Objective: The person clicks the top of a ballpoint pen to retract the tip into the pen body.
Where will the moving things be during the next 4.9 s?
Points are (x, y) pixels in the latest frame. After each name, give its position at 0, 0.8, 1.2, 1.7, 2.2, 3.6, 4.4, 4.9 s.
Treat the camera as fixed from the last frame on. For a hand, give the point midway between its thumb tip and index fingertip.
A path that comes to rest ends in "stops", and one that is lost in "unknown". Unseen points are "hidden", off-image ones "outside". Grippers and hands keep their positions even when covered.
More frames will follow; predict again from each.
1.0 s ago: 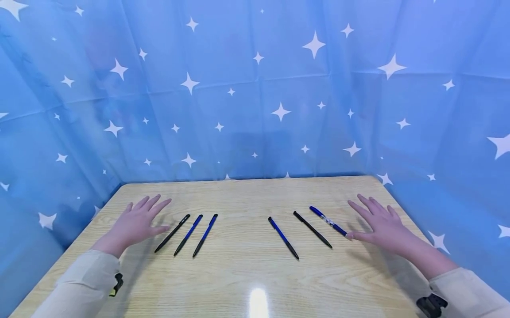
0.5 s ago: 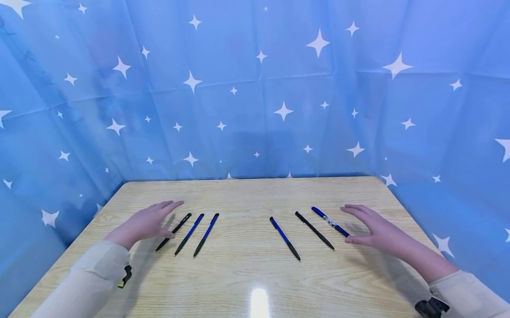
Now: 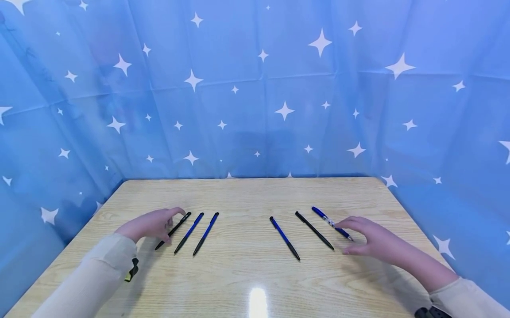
black ballpoint pen: (173, 231) (172, 230) (173, 230) (178, 228) (195, 223) (252, 213) (262, 215) (262, 214)
left hand: (185, 230) (182, 233) (181, 234) (186, 231) (203, 224) (257, 221) (270, 224) (270, 224)
right hand: (345, 238) (342, 251) (340, 248) (331, 237) (304, 227) (272, 196) (268, 192) (267, 192)

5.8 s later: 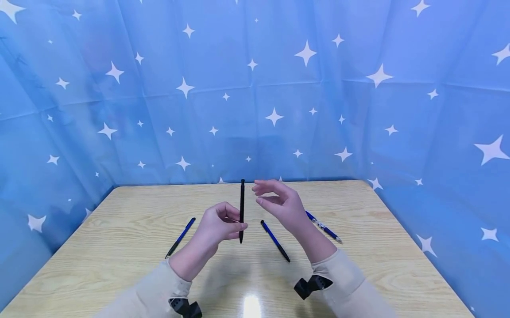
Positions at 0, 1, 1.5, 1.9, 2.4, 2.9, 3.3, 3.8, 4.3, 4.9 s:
black ballpoint pen: (242, 211) (191, 206) (176, 215) (169, 227) (166, 231) stops
left hand: (250, 221) (198, 211) (182, 215) (178, 229) (173, 235) (172, 237) (175, 232) (191, 238) (191, 244) (197, 237)
right hand: (261, 191) (281, 221) (288, 235) (290, 245) (290, 247) (289, 245) (282, 240) (273, 239) (269, 239) (264, 236)

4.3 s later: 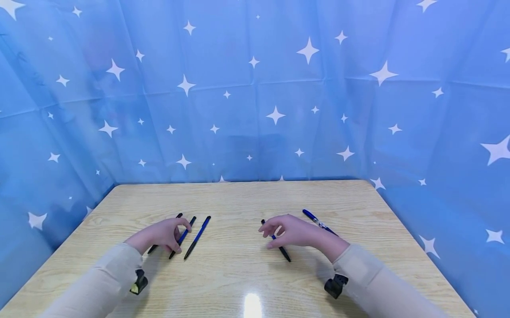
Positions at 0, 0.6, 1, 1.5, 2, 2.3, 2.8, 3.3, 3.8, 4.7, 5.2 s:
blue and black ballpoint pen: (182, 237) (189, 233) (202, 228) (223, 224) (240, 222) (245, 218) (255, 211) (260, 210) (263, 210) (260, 210) (246, 209)
left hand: (191, 243) (197, 236) (208, 233) (228, 231) (243, 231) (252, 228) (264, 224) (270, 223) (272, 223) (269, 223) (252, 213)
right hand: (269, 239) (265, 235) (261, 231) (263, 216) (266, 205) (265, 200) (265, 188) (267, 186) (269, 186) (273, 183) (280, 190)

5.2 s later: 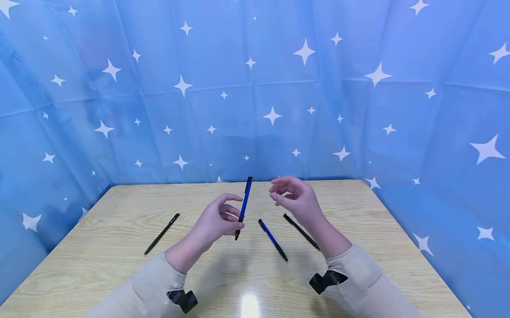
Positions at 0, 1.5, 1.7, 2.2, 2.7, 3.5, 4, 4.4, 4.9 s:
blue and black ballpoint pen: (243, 208) (189, 220) (183, 222) (180, 230) stops
left hand: (250, 213) (197, 223) (192, 227) (188, 236) (188, 237) (192, 232) (201, 242) (204, 244) (204, 247)
right hand: (277, 189) (279, 227) (280, 230) (282, 235) (283, 236) (280, 234) stops

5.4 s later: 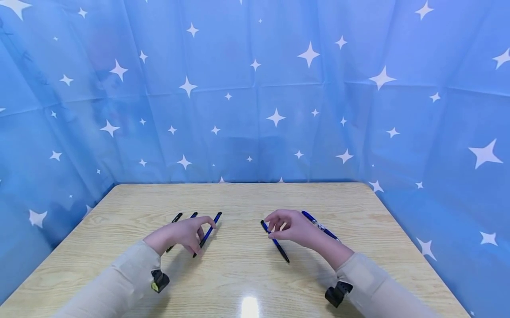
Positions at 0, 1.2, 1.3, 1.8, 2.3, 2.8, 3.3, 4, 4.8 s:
blue and black ballpoint pen: (208, 234) (242, 206) (245, 205) (258, 201) (264, 203) (265, 204) (264, 204) (251, 202) (220, 209)
left hand: (214, 242) (249, 220) (251, 219) (265, 216) (272, 220) (272, 220) (271, 219) (259, 214) (227, 215)
right hand: (273, 230) (270, 199) (271, 197) (274, 181) (274, 182) (274, 183) (275, 182) (284, 184) (284, 203)

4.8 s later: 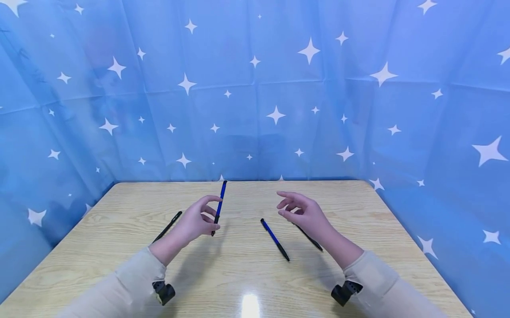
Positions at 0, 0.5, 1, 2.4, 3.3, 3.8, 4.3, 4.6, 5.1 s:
blue and black ballpoint pen: (219, 208) (205, 218) (203, 228) (201, 232) (201, 232) (201, 232) (201, 232) (201, 232) hidden
blue and black ballpoint pen: (275, 239) (275, 239) (275, 239) (275, 239) (275, 239) (276, 240) (276, 239) (276, 239) (268, 228)
left hand: (227, 213) (214, 224) (211, 234) (208, 228) (244, 243) (249, 244) (251, 243) (250, 241) (251, 224)
right hand: (284, 202) (284, 209) (281, 220) (282, 226) (277, 245) (278, 246) (279, 244) (281, 243) (278, 234)

